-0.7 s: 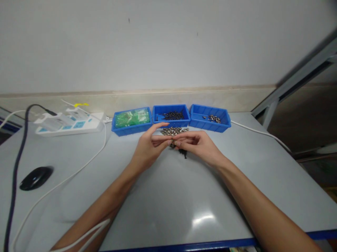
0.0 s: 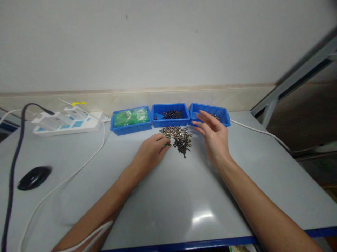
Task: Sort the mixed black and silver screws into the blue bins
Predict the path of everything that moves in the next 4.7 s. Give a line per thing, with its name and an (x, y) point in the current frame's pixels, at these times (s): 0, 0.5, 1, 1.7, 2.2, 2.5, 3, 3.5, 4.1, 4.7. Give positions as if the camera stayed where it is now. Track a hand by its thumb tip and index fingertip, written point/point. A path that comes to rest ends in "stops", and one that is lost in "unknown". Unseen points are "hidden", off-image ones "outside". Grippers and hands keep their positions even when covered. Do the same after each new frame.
silver screw: (167, 144) (166, 143) (170, 137) (198, 114) hidden hidden hidden hidden hidden hidden
silver screw: hidden hidden hidden hidden (164, 144) (170, 139) (172, 140) (200, 115) hidden hidden
silver screw: hidden hidden hidden hidden hidden hidden hidden (163, 148) (172, 141) (186, 124)
left hand: (168, 146)/(171, 144) (164, 145)/(168, 143) (172, 140)/(168, 135) (166, 144)/(168, 145) (163, 148)/(167, 145) (165, 142)/(170, 142) (172, 139)/(170, 134) (162, 150)/(164, 151) (175, 141)/(167, 139) (168, 141)/(173, 138)
right hand: (197, 123)/(199, 111) (193, 124)/(194, 115) (180, 134)/(179, 130) (195, 122)/(199, 113) (195, 124)/(197, 113) (195, 122)/(195, 115) (173, 142)/(172, 137) (200, 118)/(206, 110) (173, 143)/(172, 140) (187, 125)/(188, 120)

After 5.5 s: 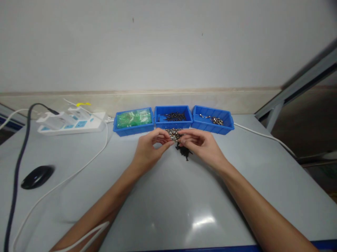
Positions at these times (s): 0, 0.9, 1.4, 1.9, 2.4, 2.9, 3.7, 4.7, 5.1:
silver screw: hidden (162, 138) (170, 138) (174, 141) (202, 119) hidden hidden hidden hidden
silver screw: hidden hidden hidden hidden hidden (167, 140) (189, 127) hidden hidden
left hand: (174, 142)/(170, 140) (162, 140)/(164, 140) (170, 140)/(169, 135) (177, 141)/(170, 128) (166, 144)/(168, 140) (168, 140)/(165, 138) (175, 145)/(177, 141) (182, 151)/(185, 146) (181, 149)/(183, 150)
right hand: (180, 142)/(178, 134) (203, 124)/(204, 115) (187, 136)/(185, 126) (177, 142)/(175, 138) (202, 123)/(207, 116) (183, 137)/(182, 131) (191, 129)/(192, 125) (193, 152)/(192, 147) (189, 154)/(187, 147)

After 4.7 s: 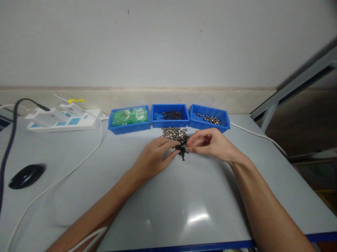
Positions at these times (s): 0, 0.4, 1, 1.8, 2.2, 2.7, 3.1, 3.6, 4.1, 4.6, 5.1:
silver screw: (186, 148) (181, 147) (188, 133) hidden hidden hidden hidden hidden hidden hidden hidden
silver screw: hidden hidden hidden (191, 141) (178, 145) (202, 118) hidden hidden hidden hidden hidden
silver screw: hidden hidden hidden hidden hidden hidden (187, 145) (187, 143) (199, 122) hidden hidden
left hand: (177, 151)/(181, 145) (177, 149)/(179, 149) (174, 147)/(177, 145) (172, 147)/(175, 147) (175, 148)/(177, 147) (173, 147)/(175, 144) (173, 147)/(175, 146) (174, 148)/(177, 146) (171, 148)/(173, 146) (170, 147)/(173, 146) (168, 150)/(171, 146)
right hand: (189, 152)/(188, 146) (184, 153)/(183, 146) (188, 135)/(190, 131) (193, 144)/(190, 140) (180, 151)/(180, 143) (202, 121)/(206, 116) (190, 148)/(185, 145) (189, 149)/(186, 143) (200, 124)/(202, 120) (185, 162)/(186, 152) (178, 150)/(174, 148)

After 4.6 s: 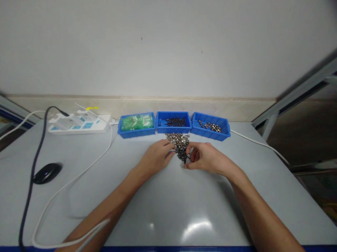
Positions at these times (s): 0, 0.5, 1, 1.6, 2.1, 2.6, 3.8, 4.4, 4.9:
black screw: hidden hidden hidden (182, 156) (184, 153) (187, 125) hidden hidden hidden
right hand: (186, 167)/(188, 157) (180, 155)/(177, 153) (183, 151)/(184, 148) (187, 158)/(182, 153) (186, 155)/(187, 153) (187, 130)/(193, 123) (183, 138)/(182, 129) (179, 151)/(178, 148) (180, 141)/(183, 120)

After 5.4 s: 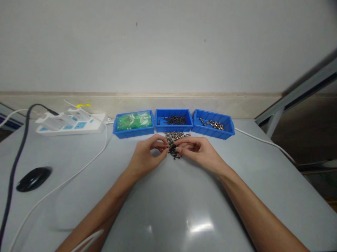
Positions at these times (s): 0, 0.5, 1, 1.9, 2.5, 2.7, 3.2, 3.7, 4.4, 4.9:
black screw: hidden hidden hidden (167, 147) (174, 150) (180, 146) hidden hidden hidden hidden
left hand: (169, 150)/(167, 146) (169, 153)/(170, 149) (164, 149)/(168, 149) (167, 148)/(167, 147) (171, 150)/(169, 150) (172, 154)/(172, 147) (166, 151)/(168, 152) (163, 149)/(167, 145) (162, 151)/(165, 152) (168, 146)/(166, 143)
right hand: (175, 150)/(173, 146) (176, 151)/(175, 149) (181, 138)/(181, 124) (180, 141)/(178, 137) (178, 152)/(175, 149) (179, 145)/(179, 145) (183, 138)/(182, 127) (183, 138)/(181, 132) (182, 142)/(182, 121) (177, 145)/(175, 138)

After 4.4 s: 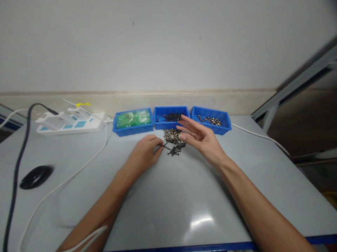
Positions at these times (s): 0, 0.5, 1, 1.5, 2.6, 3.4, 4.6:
black screw: (163, 145) (167, 141) (179, 137) hidden hidden hidden hidden
left hand: (161, 147)/(164, 148) (167, 142)/(165, 139) (167, 147)/(170, 142) (164, 145)/(166, 148) (166, 147)/(170, 147) (170, 146)/(171, 139) (160, 144)/(164, 141)
right hand: (180, 137)/(180, 117) (176, 141)/(174, 134) (178, 137)/(177, 133) (180, 135)/(178, 124) (180, 137)/(179, 119) (174, 149)/(170, 144) (184, 129)/(180, 128)

